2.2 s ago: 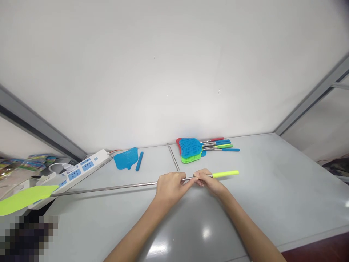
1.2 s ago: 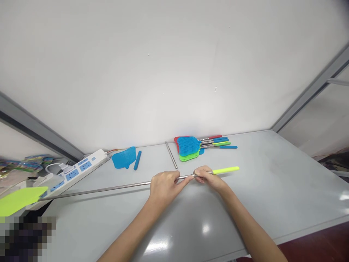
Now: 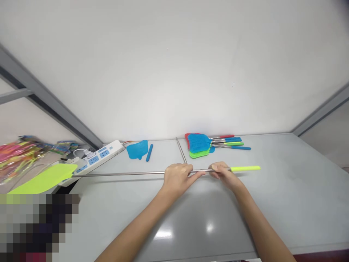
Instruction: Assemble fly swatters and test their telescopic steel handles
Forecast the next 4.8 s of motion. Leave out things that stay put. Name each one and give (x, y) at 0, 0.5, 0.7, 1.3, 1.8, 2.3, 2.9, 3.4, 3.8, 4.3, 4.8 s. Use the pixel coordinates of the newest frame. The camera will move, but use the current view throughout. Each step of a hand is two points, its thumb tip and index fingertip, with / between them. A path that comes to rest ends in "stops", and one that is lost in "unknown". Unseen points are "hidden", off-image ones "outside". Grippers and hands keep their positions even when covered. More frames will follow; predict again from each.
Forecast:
neon yellow telescopic fly swatter: (141, 173) (140, 176) (137, 176) (136, 173) (133, 174) (131, 175) (129, 176) (125, 178) (123, 179) (122, 179) (145, 180)
left hand: (203, 173)/(188, 179) (203, 174)/(188, 180) (199, 176)/(185, 180) (192, 175)/(177, 180) (185, 177)/(171, 180) (179, 177)/(166, 181) (174, 176)/(161, 181) (168, 176)/(155, 182) (166, 178)/(153, 183) (167, 177)/(156, 181) (163, 179)/(155, 181)
right hand: (213, 166)/(220, 178) (212, 168)/(219, 179) (209, 169)/(217, 180) (207, 169)/(215, 181) (207, 170)/(213, 182) (207, 170)/(211, 182) (208, 170)/(213, 182) (211, 168)/(216, 180) (212, 168)/(220, 178) (212, 167)/(220, 177) (237, 156)/(238, 167)

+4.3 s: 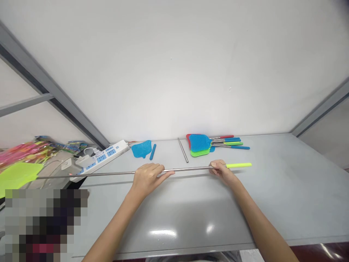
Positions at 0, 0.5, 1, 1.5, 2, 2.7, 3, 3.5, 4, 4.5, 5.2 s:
neon yellow telescopic fly swatter: (129, 172) (149, 174) (183, 172) (198, 164) (204, 163) (221, 169) (220, 170) (217, 171) (214, 172) (215, 175) (215, 176)
left hand: (169, 172)/(159, 176) (165, 174)/(158, 176) (187, 175)/(182, 175) (172, 171)/(170, 170) (167, 168)/(167, 170) (177, 174)/(178, 173) (178, 175)/(179, 175) (179, 177)/(179, 177) (180, 178)/(180, 179) (181, 180)/(182, 181) (182, 182)/(184, 181)
right hand: (211, 164)/(218, 173) (234, 154)/(235, 164) (202, 167)/(196, 169) (211, 160)/(211, 165) (220, 156)/(219, 164) (202, 166)/(199, 172) (202, 164)/(201, 178) (199, 167)/(197, 180) (198, 168)/(196, 182) (198, 170)/(192, 184) (194, 171)/(189, 187)

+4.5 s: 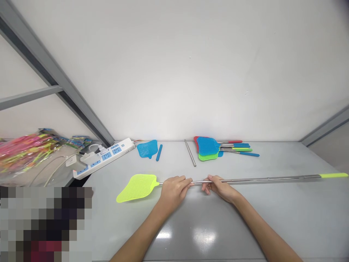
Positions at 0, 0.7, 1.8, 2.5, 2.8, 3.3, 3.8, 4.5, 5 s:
neon yellow telescopic fly swatter: (228, 181) (228, 182) (238, 182) (240, 184) (238, 182) (243, 186) (245, 187) (248, 190) (252, 189)
left hand: (191, 184)/(191, 185) (193, 186)/(193, 186) (185, 175)/(181, 175) (187, 179)/(184, 180) (192, 184)/(190, 184) (193, 188)/(195, 190) (195, 189)/(194, 195) (196, 184)/(199, 186) (197, 184)/(197, 188)
right hand: (209, 175)/(203, 190) (205, 176)/(199, 193) (207, 172)/(201, 183) (207, 175)/(200, 187) (207, 176)/(202, 191) (203, 181)/(199, 197) (200, 182)/(200, 199) (198, 182)/(199, 195) (198, 182)/(199, 195)

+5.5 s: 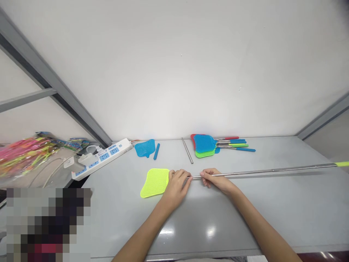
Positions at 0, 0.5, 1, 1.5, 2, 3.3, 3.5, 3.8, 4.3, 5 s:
neon yellow telescopic fly swatter: (245, 172) (254, 174) (255, 174) (255, 172) (252, 167) (243, 166) stops
left hand: (191, 178)/(193, 180) (188, 176)/(190, 179) (183, 174)/(188, 172) (173, 167)/(168, 157) (170, 165)/(167, 160) (177, 168)/(183, 168) (179, 169)/(184, 170) (178, 169)/(183, 171) (179, 171)/(183, 172) (180, 169)/(185, 170)
right hand: (202, 173)/(204, 182) (202, 174)/(204, 181) (204, 170)/(205, 178) (206, 169)/(206, 171) (213, 162)/(210, 169) (234, 158)/(239, 163) (234, 159)/(239, 165) (233, 160)/(237, 166) (228, 161)/(232, 168) (228, 159)/(232, 165)

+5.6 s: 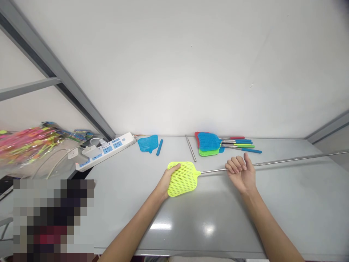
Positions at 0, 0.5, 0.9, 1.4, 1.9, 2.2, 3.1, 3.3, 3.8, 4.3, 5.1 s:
right hand: (245, 155)/(247, 168) (238, 155)/(242, 168) (235, 156)/(238, 168) (231, 157)/(233, 167) (229, 157)/(230, 166) (229, 157)/(229, 166) (226, 158)/(224, 167) (226, 158)/(223, 167) (226, 158)/(222, 166) (237, 155)/(238, 160) (246, 154)/(250, 163)

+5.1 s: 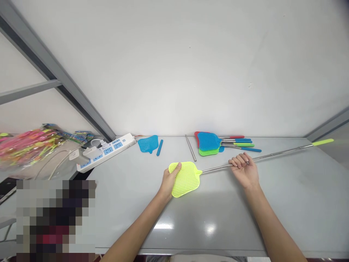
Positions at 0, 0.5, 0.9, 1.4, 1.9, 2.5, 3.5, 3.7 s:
neon yellow telescopic fly swatter: (253, 159) (250, 160) (249, 159) (248, 159) (250, 159) (255, 157) (250, 166) (246, 167)
right hand: (245, 153)/(249, 162) (243, 154)/(245, 162) (240, 154)/(242, 162) (236, 155)/(238, 163) (237, 154)/(239, 161) (245, 152)/(243, 157) (252, 156)/(255, 165) (249, 157)/(253, 167)

